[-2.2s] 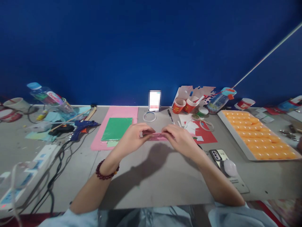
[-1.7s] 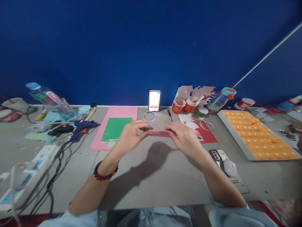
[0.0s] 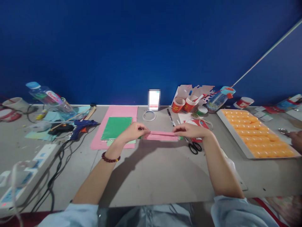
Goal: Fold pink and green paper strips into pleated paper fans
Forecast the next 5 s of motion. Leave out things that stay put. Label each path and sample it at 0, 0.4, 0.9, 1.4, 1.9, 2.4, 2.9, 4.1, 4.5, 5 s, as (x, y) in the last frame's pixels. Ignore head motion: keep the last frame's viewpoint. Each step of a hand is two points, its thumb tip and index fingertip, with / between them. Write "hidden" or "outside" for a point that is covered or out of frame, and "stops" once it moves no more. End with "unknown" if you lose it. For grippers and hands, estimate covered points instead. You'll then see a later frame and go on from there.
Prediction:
pleated pink paper with green edges: (161, 136) (157, 138) (158, 145) (157, 141) (159, 143) stops
left hand: (151, 131)/(147, 138) (146, 135)/(144, 139) (145, 140)/(142, 146) (144, 140)/(144, 142) (147, 150)/(153, 146) (154, 150)/(158, 148) (154, 151)/(157, 149) (149, 146)/(153, 148) (148, 145)/(151, 145) (149, 144)/(150, 145)
right hand: (175, 135)/(172, 136) (169, 136)/(169, 138) (171, 141)/(168, 145) (171, 137)/(169, 139) (178, 143)/(172, 142) (175, 145)/(168, 143) (174, 146)/(166, 144) (174, 141)/(171, 144) (174, 139)/(171, 141) (174, 140)/(174, 141)

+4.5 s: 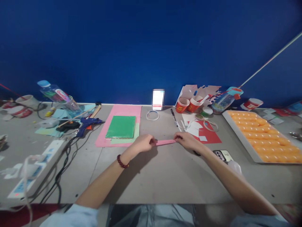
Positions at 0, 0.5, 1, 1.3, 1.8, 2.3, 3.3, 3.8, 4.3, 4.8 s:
left hand: (152, 144)/(155, 144) (152, 143)/(153, 144) (152, 143)/(153, 144) (153, 144)/(153, 144) (154, 143)/(153, 144) (153, 143)/(154, 144) (151, 144)/(153, 144) (151, 144)/(153, 144) (153, 143)/(155, 145) (154, 150)/(156, 150)
right hand: (178, 139)/(174, 141) (178, 140)/(177, 142) (177, 140)/(177, 142) (177, 140)/(177, 142) (178, 140)/(177, 142) (177, 140)/(177, 141) (178, 140)/(177, 141) (177, 140)/(177, 141) (177, 139)/(174, 141) (175, 145)/(174, 146)

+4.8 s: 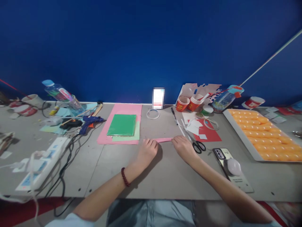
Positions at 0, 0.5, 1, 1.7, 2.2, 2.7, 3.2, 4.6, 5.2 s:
pleated pink paper with green edges: (162, 140) (162, 140) (162, 140) (161, 140) (160, 140) (159, 143) (160, 149) (159, 147) (160, 146)
left hand: (154, 148)/(156, 147) (159, 151)/(160, 143) (159, 153)/(161, 142) (149, 147)/(155, 144) (146, 144)/(148, 145) (145, 140)/(147, 141) (150, 148)/(151, 149) (145, 154)/(148, 155) (143, 151)/(146, 152)
right hand: (175, 143)/(173, 144) (172, 150)/(168, 140) (171, 152)/(165, 141) (173, 149)/(165, 140) (174, 145)/(167, 140) (174, 142)/(171, 144) (170, 147)/(169, 148) (172, 146)/(169, 146) (177, 145)/(172, 146)

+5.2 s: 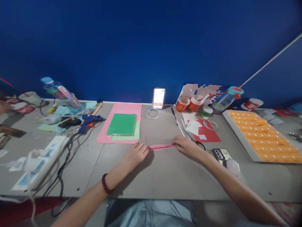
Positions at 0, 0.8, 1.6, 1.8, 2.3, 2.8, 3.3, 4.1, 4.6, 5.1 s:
pleated pink paper with green edges: (160, 146) (161, 147) (161, 149) (160, 149) (159, 149) (159, 148) (159, 149) (159, 151) (167, 159) (162, 159)
left hand: (143, 151)/(145, 152) (142, 150)/(147, 150) (146, 149)/(147, 150) (146, 149)/(147, 149) (145, 148)/(146, 150) (143, 149)/(147, 147) (143, 158)/(145, 160) (144, 149)/(145, 149) (151, 141)/(153, 133) (151, 144)/(149, 139)
right hand: (177, 145)/(171, 146) (179, 145)/(175, 147) (174, 148)/(173, 146) (170, 147)/(170, 148) (167, 148)/(167, 148) (170, 148)/(169, 148) (171, 148)/(171, 151) (172, 150)/(170, 151) (155, 144)/(154, 146) (151, 141)/(151, 146)

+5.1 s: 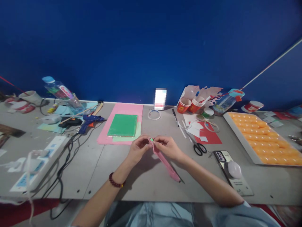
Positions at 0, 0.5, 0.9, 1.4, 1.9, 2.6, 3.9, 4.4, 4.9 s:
pleated pink paper with green edges: (165, 161) (165, 163) (160, 166) (160, 165) (157, 168) (158, 164) (157, 155) (154, 151) (151, 147)
left hand: (153, 146)/(152, 141) (151, 144)/(152, 135) (151, 144)/(150, 137) (148, 144)/(146, 141) (147, 141)/(146, 139) (147, 139)/(147, 139) (140, 134)/(140, 134) (136, 131)/(135, 132) (144, 135)/(143, 136)
right hand: (153, 142)/(153, 147) (151, 139)/(151, 141) (149, 144)/(149, 143) (148, 143)/(146, 144) (149, 142)/(146, 142) (148, 143)/(148, 141) (146, 146)/(145, 143) (148, 149)/(145, 142) (147, 143)/(149, 142)

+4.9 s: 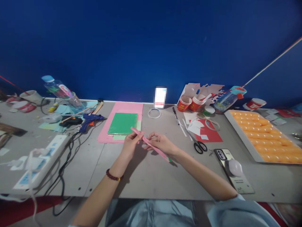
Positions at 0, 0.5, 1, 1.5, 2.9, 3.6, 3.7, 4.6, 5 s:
pleated pink paper with green edges: (151, 145) (144, 135) (143, 134) (142, 133) (138, 134) stops
right hand: (147, 141)/(149, 140) (149, 141)/(151, 141) (151, 139)/(152, 141) (150, 138)/(152, 136) (153, 136)/(153, 137) (153, 135)/(156, 137) (153, 135)/(156, 136) (153, 135)/(154, 134) (150, 147)/(149, 140)

